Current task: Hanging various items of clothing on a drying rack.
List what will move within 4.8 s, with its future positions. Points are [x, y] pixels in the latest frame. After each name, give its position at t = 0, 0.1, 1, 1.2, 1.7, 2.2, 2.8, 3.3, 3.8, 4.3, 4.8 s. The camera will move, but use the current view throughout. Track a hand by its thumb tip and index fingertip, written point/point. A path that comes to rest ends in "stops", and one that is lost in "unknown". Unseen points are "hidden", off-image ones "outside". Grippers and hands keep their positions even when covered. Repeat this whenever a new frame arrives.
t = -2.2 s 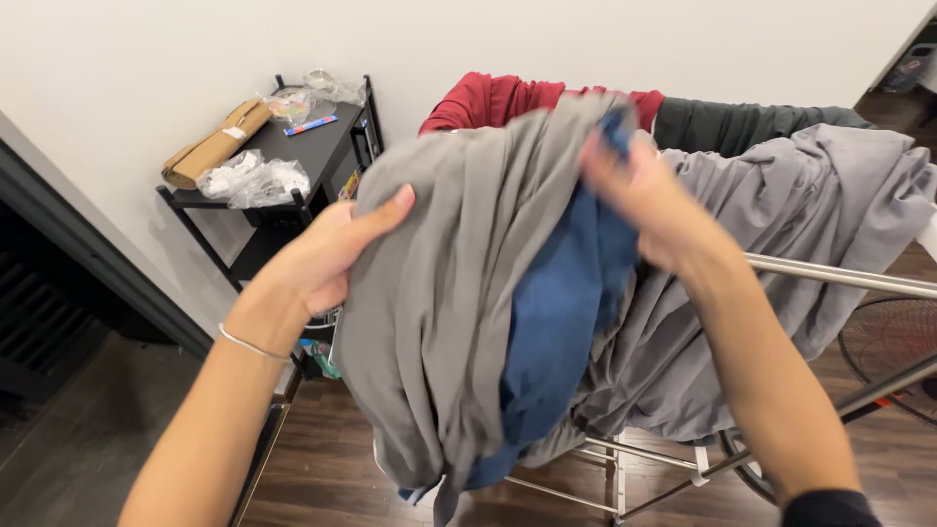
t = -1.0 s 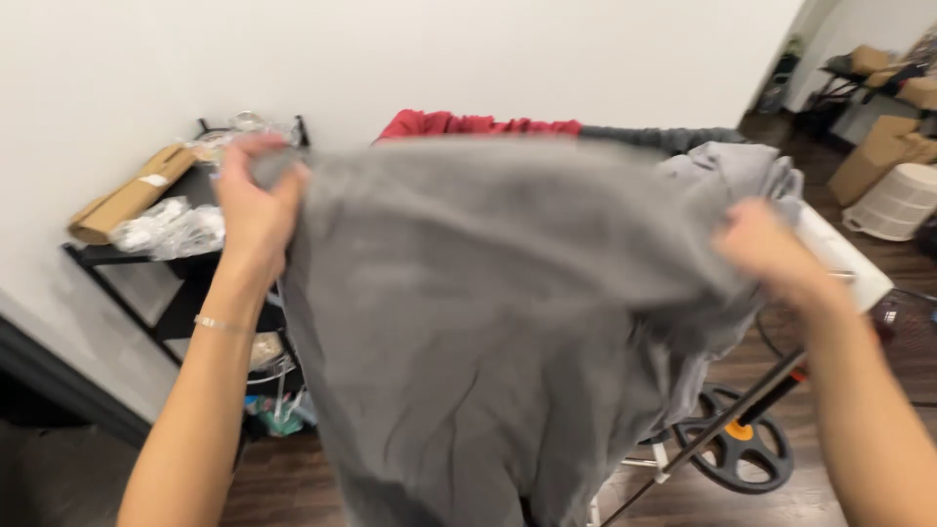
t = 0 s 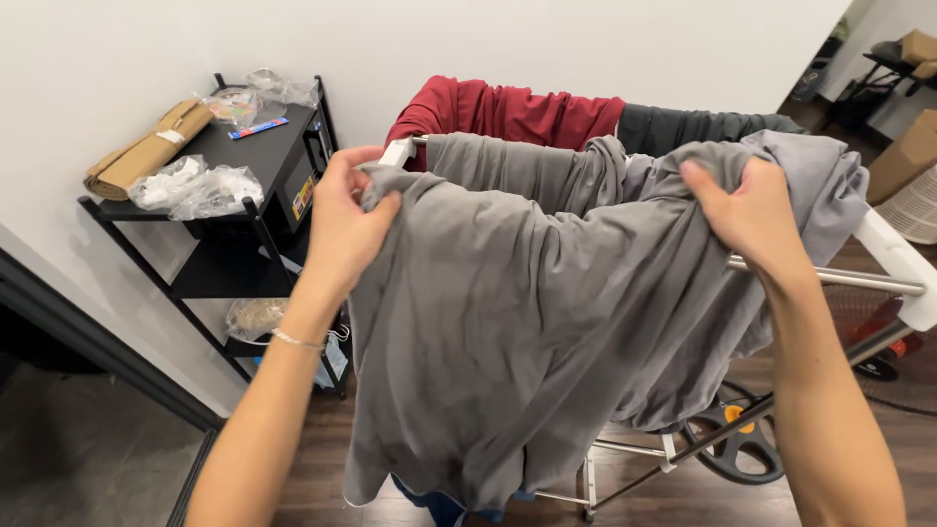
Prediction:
gray sheet with blue reverse side: [505, 329] [496, 332] [564, 351] [580, 357] [576, 343] [537, 296] [593, 353] [662, 334] [653, 332] [591, 332] [530, 340]
left hand: [405, 201]/[393, 158] [427, 185]/[414, 148] [526, 171]/[542, 164] [580, 251]/[602, 222] [468, 309]/[466, 300] [275, 96]/[286, 101] [603, 196]/[585, 190] [620, 324]/[595, 300] [629, 294]/[629, 320] [453, 122]/[464, 142] [344, 61]/[343, 86]
right hand: [685, 162]/[683, 165] [600, 219]/[615, 185] [676, 268]/[756, 296] [595, 270]/[620, 194] [603, 218]/[598, 209] [757, 159]/[744, 158] [565, 246]/[571, 227] [749, 201]/[714, 193] [733, 201]/[693, 193] [650, 266]/[648, 247] [652, 201]/[671, 181]

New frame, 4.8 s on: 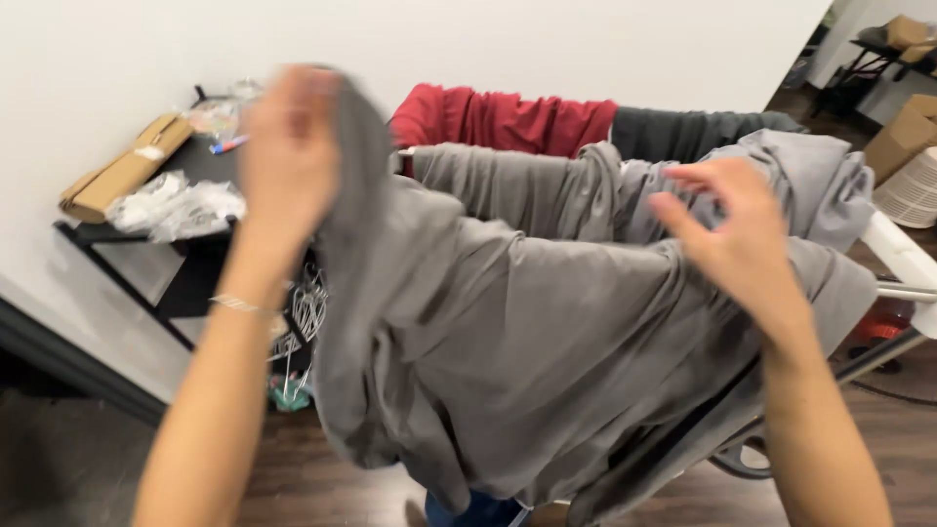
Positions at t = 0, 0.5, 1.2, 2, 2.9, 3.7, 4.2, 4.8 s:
gray sheet with blue reverse side: [534, 351] [542, 329] [602, 327] [451, 251] [414, 281] [531, 320] [558, 353] [537, 341]
left hand: [328, 72]/[329, 97] [403, 167]/[411, 118] [517, 345]/[506, 306] [254, 7]/outside [312, 168]/[311, 165] [418, 311]/[379, 285] [325, 303]/[313, 309] [513, 345]/[511, 318]
right hand: [653, 203]/[672, 181] [638, 159]/[619, 168] [724, 178]/[687, 189] [623, 34]/[604, 27] [549, 219]/[549, 230] [811, 351]/[855, 344] [905, 353]/[871, 344] [571, 299]/[559, 292]

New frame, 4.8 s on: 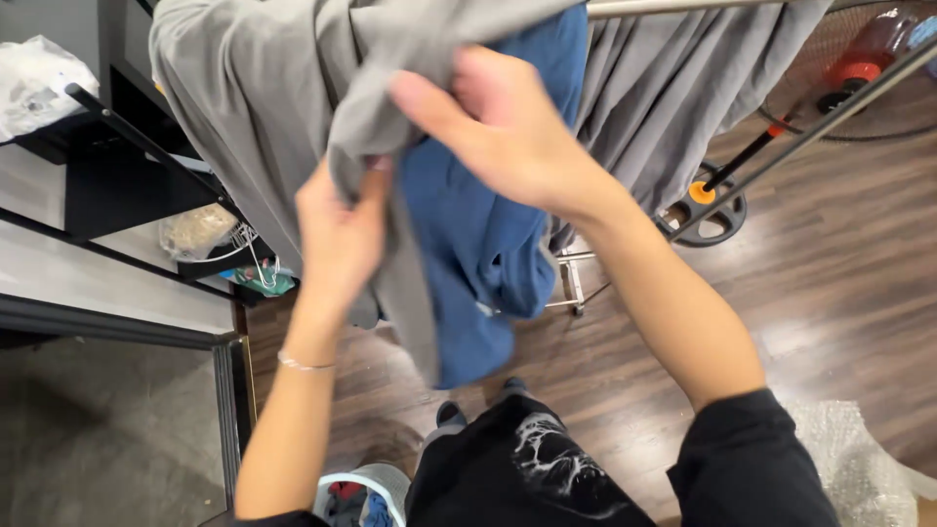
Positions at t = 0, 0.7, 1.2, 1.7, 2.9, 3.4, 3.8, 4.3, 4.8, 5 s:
gray sheet with blue reverse side: [403, 161] [364, 162] [291, 221] [346, 204] [358, 157] [464, 161] [429, 177] [454, 171] [448, 162] [426, 168]
left hand: [383, 174]/[374, 141] [276, 252]/[274, 218] [71, 454]/[68, 436] [315, 364]/[287, 364] [409, 160]/[400, 144] [247, 131]/[259, 153] [418, 103]/[380, 121] [344, 105]/[307, 114] [248, 84]/[256, 103] [307, 108]/[270, 123]
right hand: [415, 89]/[411, 88] [520, 227]/[519, 212] [513, 154]/[502, 129] [509, 238]/[517, 222] [463, 146]/[471, 98] outside [503, 43]/outside [591, 4]/outside outside/[607, 18] [552, 79]/[557, 33]

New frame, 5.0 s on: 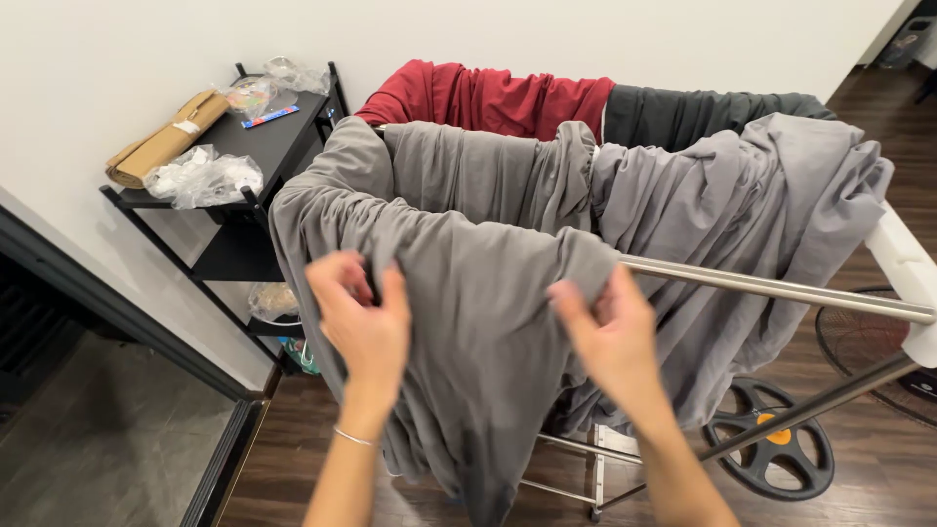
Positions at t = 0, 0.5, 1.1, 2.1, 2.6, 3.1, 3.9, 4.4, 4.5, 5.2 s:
gray sheet with blue reverse side: [454, 322] [400, 295] [429, 309] [472, 315] [465, 328] [447, 337] [402, 382] [485, 344] stops
left hand: [390, 262]/[363, 265] [461, 314]/[444, 299] [381, 390]/[381, 382] [365, 495]/[363, 477] [299, 510]/[295, 495] outside/[411, 514] outside outside outside outside
right hand: [563, 287]/[578, 255] [475, 335]/[477, 305] [543, 356]/[547, 350] [490, 427]/[487, 430] [495, 421]/[494, 411] [499, 469]/[489, 461] outside/[441, 524] outside outside outside

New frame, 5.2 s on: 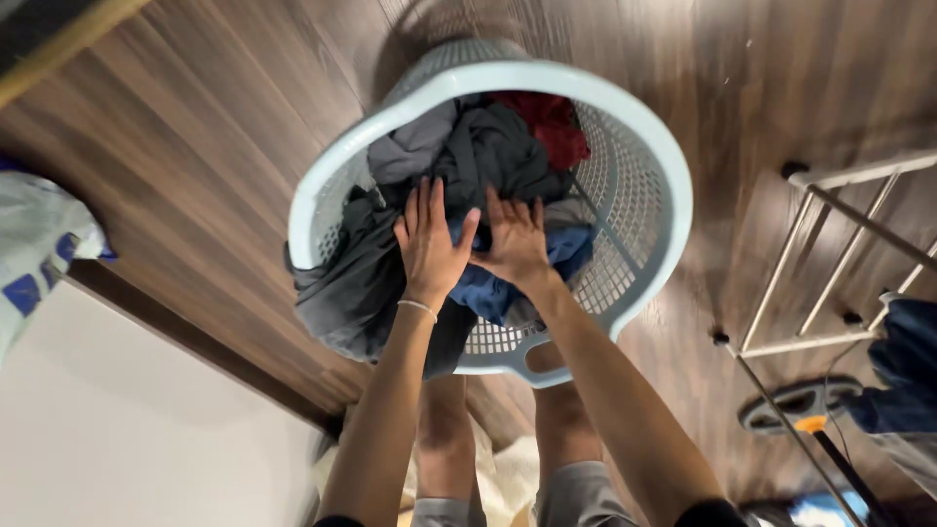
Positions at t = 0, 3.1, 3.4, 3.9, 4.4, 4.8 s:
dark gray sheet: [403, 256] [482, 331] [500, 330] [345, 473] outside hidden
left hand: [478, 216]/[436, 179] [440, 449]/[488, 386] [459, 423]/[454, 389] unknown
right hand: [465, 251]/[490, 193] outside [634, 473]/[668, 375] outside/[424, 505] outside unknown

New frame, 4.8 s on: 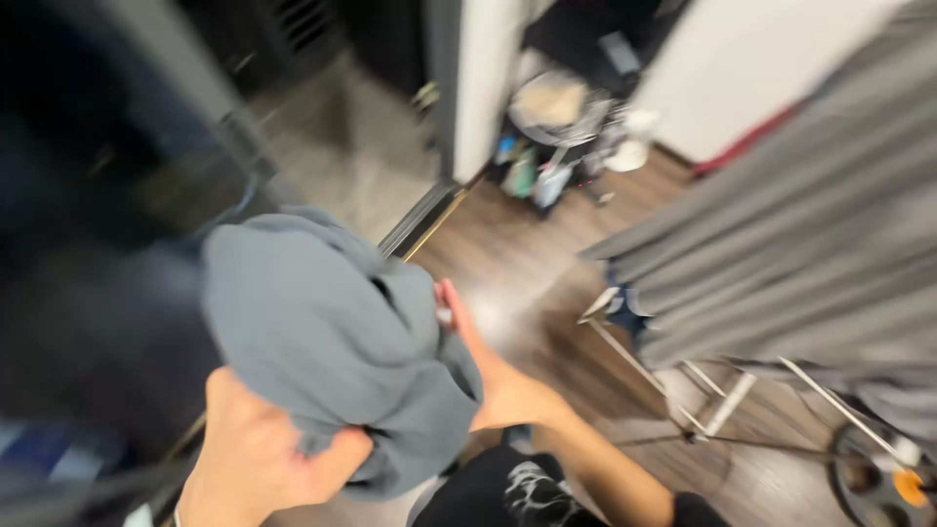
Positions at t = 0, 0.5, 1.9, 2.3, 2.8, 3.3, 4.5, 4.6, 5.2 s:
dark gray sheet: [340, 344] [599, 325] [714, 240] [844, 301] outside outside outside outside outside
left hand: [341, 418]/[319, 400] [610, 435]/[550, 296] [472, 316]/[469, 269] [547, 346]/[558, 317] [860, 340]/[880, 309] outside outside outside outside
right hand: [437, 438]/[439, 301] [594, 359]/[602, 312] outside outside outside unknown

